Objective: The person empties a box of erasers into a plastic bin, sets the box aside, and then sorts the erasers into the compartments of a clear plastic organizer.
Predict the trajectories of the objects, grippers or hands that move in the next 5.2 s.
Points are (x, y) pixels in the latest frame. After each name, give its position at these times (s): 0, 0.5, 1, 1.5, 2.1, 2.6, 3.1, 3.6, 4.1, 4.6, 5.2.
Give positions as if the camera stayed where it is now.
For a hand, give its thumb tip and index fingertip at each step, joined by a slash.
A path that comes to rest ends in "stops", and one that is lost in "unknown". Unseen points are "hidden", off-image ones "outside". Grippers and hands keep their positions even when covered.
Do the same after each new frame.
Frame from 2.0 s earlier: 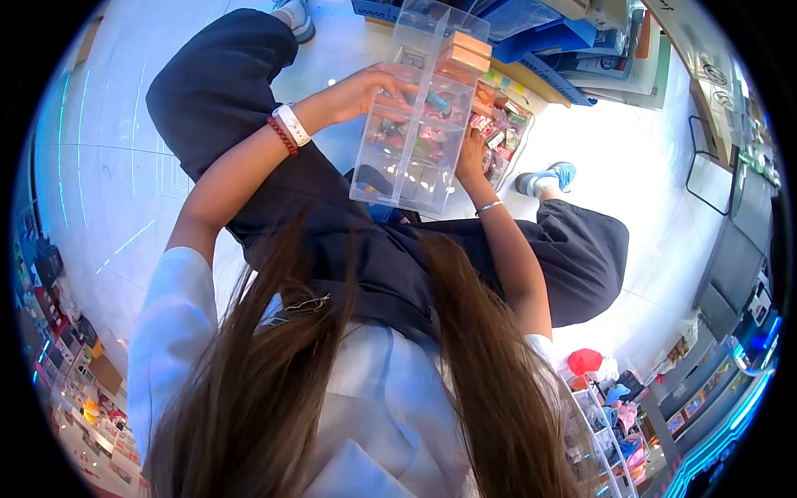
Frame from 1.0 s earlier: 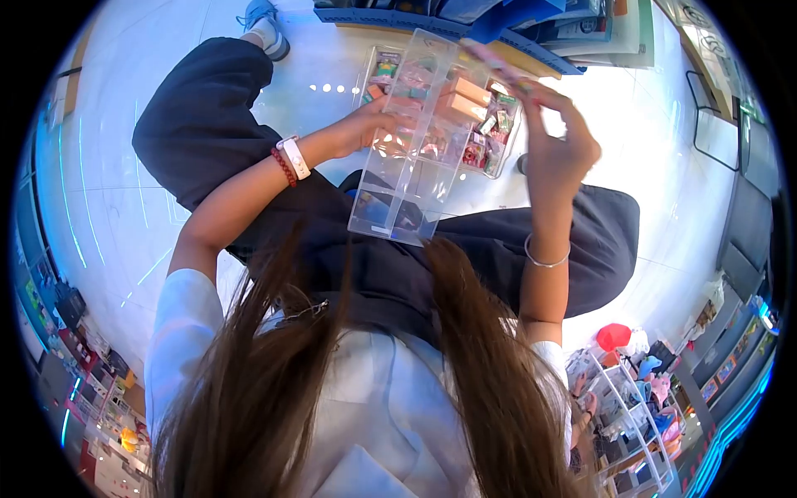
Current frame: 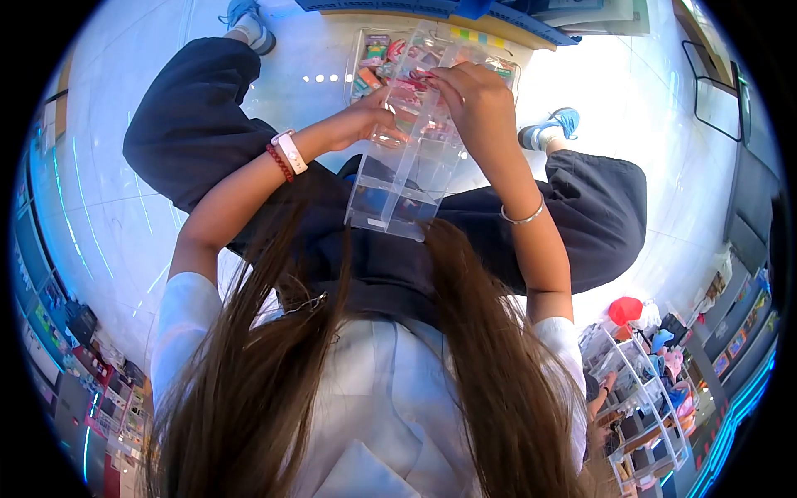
clear plastic compartment organizer: (411, 137) (409, 133) (400, 129) (400, 114) (387, 92) (395, 100) (407, 133) (403, 134) (406, 131) (398, 111) (365, 91)
pink eraser packet: (416, 80) (417, 75) (403, 63) (385, 42) (359, 22) (373, 33) (405, 64) (406, 73) (405, 86) (513, 43) hidden
pink eraser packet: hidden hidden hidden hidden hidden (465, 78) (557, 47) (476, 55) (416, 71) (520, 38) (464, 93)
left hand: (396, 120)/(411, 90) (390, 124)/(412, 93) (378, 113)/(402, 83) (370, 90)/(392, 70) (352, 72)/(369, 52) (364, 82)/(380, 61) (384, 106)/(401, 87) (381, 114)/(399, 92) (382, 119)/(397, 86) (370, 90)/(386, 69) (330, 66)/(349, 45)
right hand: (443, 83)/(440, 72) (429, 75)/(434, 63) (430, 65)/(434, 57) (527, 45)/(528, 43) (422, 115)/(426, 100) (475, 81)/(476, 73) (566, 53)/(573, 59) (508, 51)/(513, 33) (420, 73)/(419, 53) (556, 48)/(569, 32) (464, 92)/(466, 85)

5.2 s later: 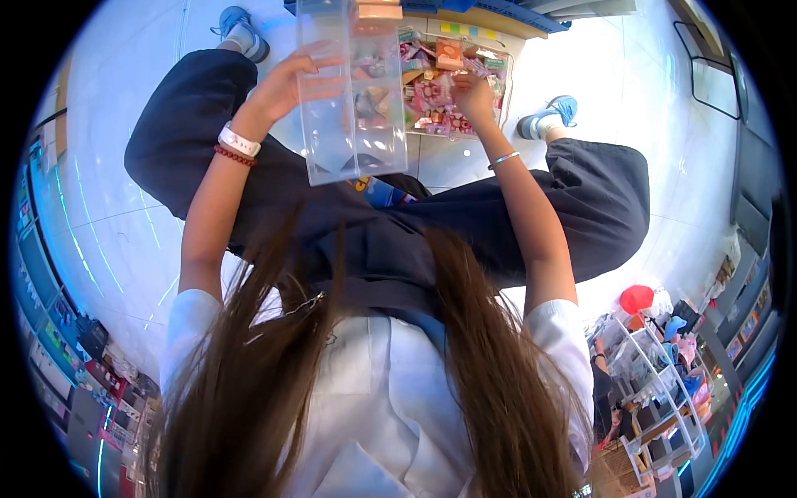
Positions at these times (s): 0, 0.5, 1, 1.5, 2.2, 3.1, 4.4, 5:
clear plastic compartment organizer: (352, 87) (362, 98) (381, 112) (398, 135) (371, 112) (341, 99) (382, 103) (393, 137)
green and tan eraser box: hidden hidden (488, 53) (389, 74) (350, 45) (308, 21) (367, 40) (376, 44)
green and tan eraser box: hidden hidden hidden hidden hidden hidden (515, 17) (410, 57)
left hand: (315, 65)/(333, 43) (324, 79)/(343, 59) (350, 96)/(363, 75) (376, 115)/(390, 96) (337, 97)/(359, 76) (302, 71)/(323, 51) (350, 89)/(366, 69) (373, 102)/(385, 86)
right hand: (456, 83)/(457, 76) (420, 117)/(417, 100) (491, 60)/(511, 50) (408, 73)/(408, 41) (488, 25)/(501, 8) (414, 101)/(416, 83) (512, 52)/(494, 44) (390, 73)/(400, 48)

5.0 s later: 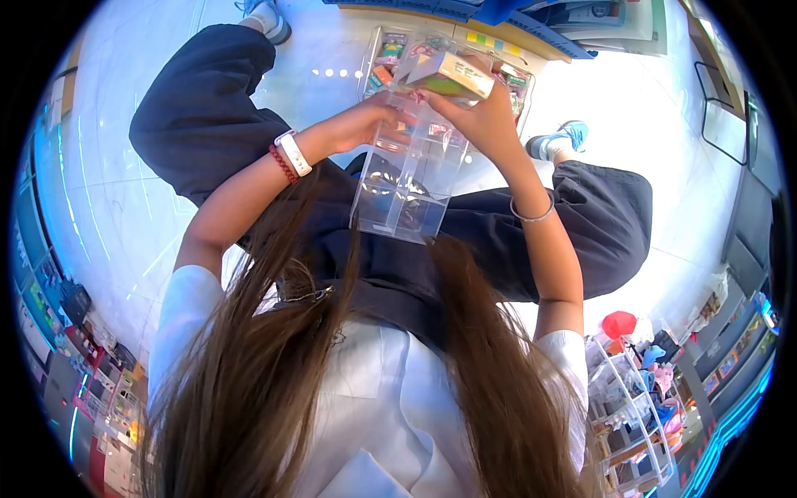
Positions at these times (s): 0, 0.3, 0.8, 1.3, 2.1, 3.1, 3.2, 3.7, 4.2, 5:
clear plastic compartment organizer: (415, 149) (416, 145) (418, 146) (412, 142) (408, 124) (406, 121) (405, 119) (409, 123) (410, 128) (412, 134)
green and tan eraser box: (411, 55) (416, 59) (423, 64) (424, 64) (392, 38) (392, 43) (390, 43) (401, 45) (406, 50) (411, 55)
green and tan eraser box: (450, 78) (433, 87) (409, 83) (417, 87) (392, 59) (391, 65) (389, 65) (399, 67) (402, 72) (406, 77)
pink eraser packet: hidden hidden hidden hidden hidden (481, 104) (479, 107) (478, 102) (449, 114) (445, 115)
left hand: (401, 113)/(413, 97) (399, 118)/(409, 98) (400, 118)/(412, 98) (393, 117)/(411, 100) (377, 99)/(395, 80) (375, 102)/(391, 84) (374, 102)/(390, 85) (382, 103)/(400, 87) (383, 107)/(401, 87) (386, 109)/(401, 89)
right hand: (427, 92)/(440, 67) (418, 98)/(428, 66) (423, 97)/(435, 64) (443, 92)/(451, 61) (511, 72)/(528, 57) (482, 104)/(487, 95) (488, 106)/(490, 95) (518, 108)/(514, 101) (476, 115)/(475, 109) (468, 117)/(474, 109)

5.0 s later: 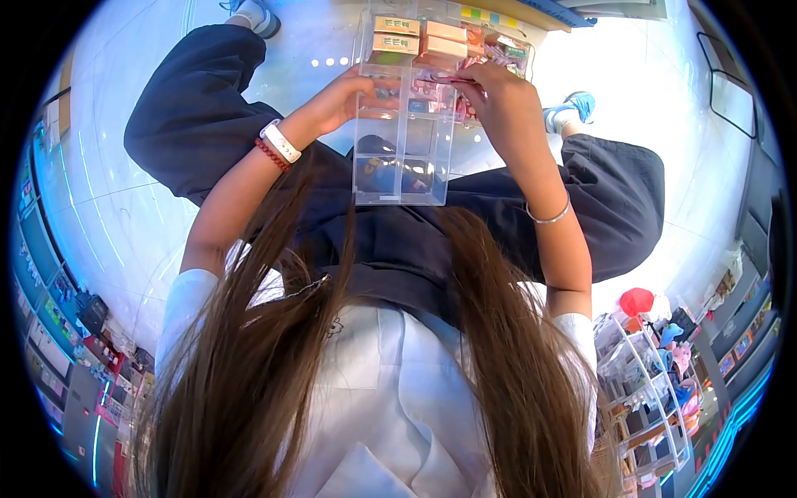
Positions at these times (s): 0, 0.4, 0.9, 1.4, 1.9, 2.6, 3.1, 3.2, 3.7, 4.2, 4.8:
green and tan eraser box: (396, 26) (399, 25) (388, 17) (369, 12) (384, 14) (396, 24) (402, 28) (400, 28) (381, 17) stops
green and tan eraser box: (394, 49) (396, 48) (388, 40) (372, 32) (384, 35) (394, 47) (400, 52) (397, 51) (382, 38) stops
pink eraser packet: (436, 82) (429, 90) (431, 78) (419, 66) (426, 69) stops
pink eraser packet: hidden hidden hidden hidden (505, 70) (434, 87) (427, 92) stops
right hand: (461, 82)/(467, 73) (442, 86)/(446, 79) (478, 59)/(491, 47) (492, 111)/(501, 103) (510, 72)/(520, 73) (458, 91)/(465, 80) (434, 89)/(436, 82) (430, 89)/(431, 83) (465, 76)/(482, 85) (464, 65)/(472, 66) (440, 76)/(445, 76)

